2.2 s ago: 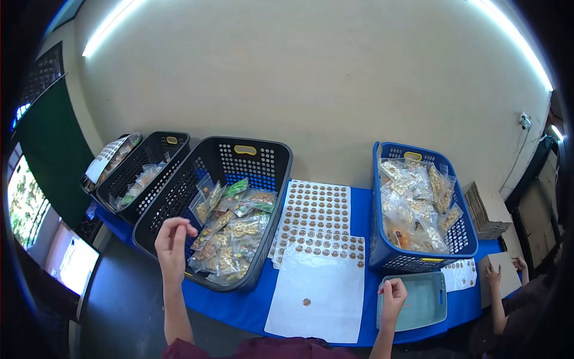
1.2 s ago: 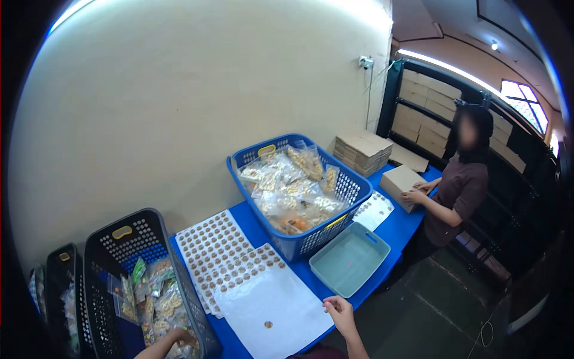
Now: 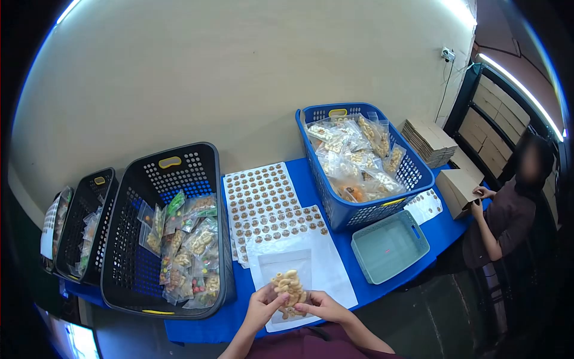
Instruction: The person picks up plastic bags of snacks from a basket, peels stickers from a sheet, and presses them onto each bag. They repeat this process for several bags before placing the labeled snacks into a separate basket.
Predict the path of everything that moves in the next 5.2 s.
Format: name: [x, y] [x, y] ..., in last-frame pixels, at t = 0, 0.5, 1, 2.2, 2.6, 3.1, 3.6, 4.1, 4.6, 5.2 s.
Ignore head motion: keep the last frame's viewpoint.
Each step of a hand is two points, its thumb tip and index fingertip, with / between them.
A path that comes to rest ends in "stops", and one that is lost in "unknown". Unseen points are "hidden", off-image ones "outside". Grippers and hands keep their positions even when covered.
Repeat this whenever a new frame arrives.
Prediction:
clear zip bag of cashews: [287, 285] [173, 277] [175, 274] [194, 287] [316, 264] [378, 250] [377, 248] [387, 244] [388, 239] [396, 245]
small round brown sticker: [324, 232] [324, 232] [324, 230] [330, 285] [383, 259] [427, 246] [418, 248] hidden hidden hidden
left hand: [286, 296]/[281, 282] [171, 285]/[164, 274] [174, 284]/[164, 273] [202, 292]/[193, 283] [316, 269]/[313, 262] [375, 255]/[370, 248] [380, 254]/[373, 245] [388, 253]/[381, 244] [388, 241]/[384, 238] [398, 249]/[394, 245]
right hand: [299, 306]/[294, 301] [320, 243]/[321, 236] [324, 240]/[324, 233] [327, 274]/[326, 271] [362, 256]/[356, 251] [389, 253]/[391, 242] [386, 249]/[392, 235] [390, 245]/[386, 239] [396, 243]/[388, 237] [402, 250]/[397, 244]

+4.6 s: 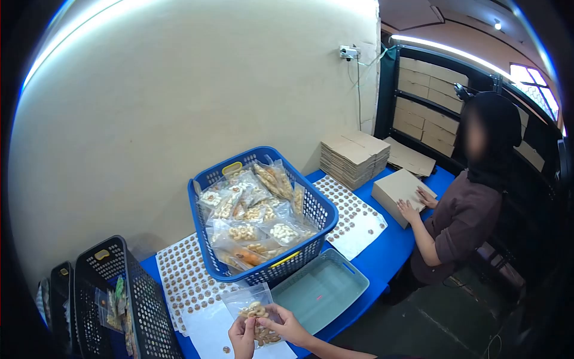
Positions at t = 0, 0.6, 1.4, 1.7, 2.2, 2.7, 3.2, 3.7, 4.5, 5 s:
clear zip bag of cashews: [254, 316] [273, 317] [236, 351] outside [220, 354] [241, 329] [228, 314] [236, 311] [232, 315] [223, 328]
left hand: [251, 319]/[253, 313] [272, 323]/[273, 317] [234, 354]/[236, 348] outside outside/[217, 350] [242, 339]/[238, 330] [228, 323]/[228, 319] [238, 320]/[231, 312] [228, 321]/[227, 315] [212, 317]/[215, 316]
right hand: [261, 320]/[258, 311] [281, 323]/[278, 315] [240, 358]/[240, 346] outside outside/[226, 356] [247, 336]/[244, 331] [233, 324]/[231, 317] [252, 306]/[245, 308] [241, 319]/[236, 313] [237, 321]/[236, 306]

